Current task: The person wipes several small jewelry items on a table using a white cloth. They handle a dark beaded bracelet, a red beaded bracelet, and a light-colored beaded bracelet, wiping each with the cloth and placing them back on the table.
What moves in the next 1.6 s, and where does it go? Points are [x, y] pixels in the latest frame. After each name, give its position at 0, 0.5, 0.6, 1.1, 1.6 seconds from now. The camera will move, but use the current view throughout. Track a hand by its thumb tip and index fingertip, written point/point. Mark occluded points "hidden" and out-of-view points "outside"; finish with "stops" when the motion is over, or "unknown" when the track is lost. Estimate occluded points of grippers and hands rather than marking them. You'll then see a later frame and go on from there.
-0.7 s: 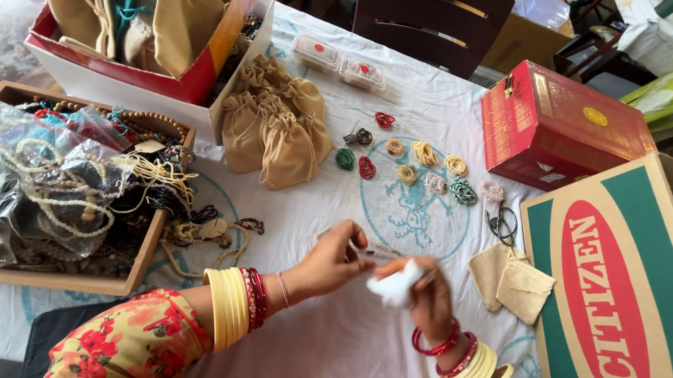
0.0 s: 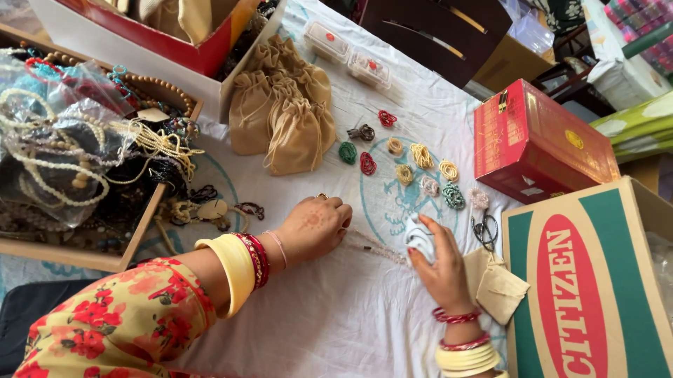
white cloth: [419, 238] [414, 258] [430, 256] [395, 244] [367, 235]
left hand: [343, 232]/[342, 224] [331, 220]/[334, 210] [334, 229]/[333, 213] [344, 237]/[339, 233] [349, 239]/[349, 230]
right hand: [409, 253]/[414, 224] [417, 266]/[409, 249] [429, 263]/[423, 249] [399, 255]/[393, 242] [372, 250]/[368, 228]

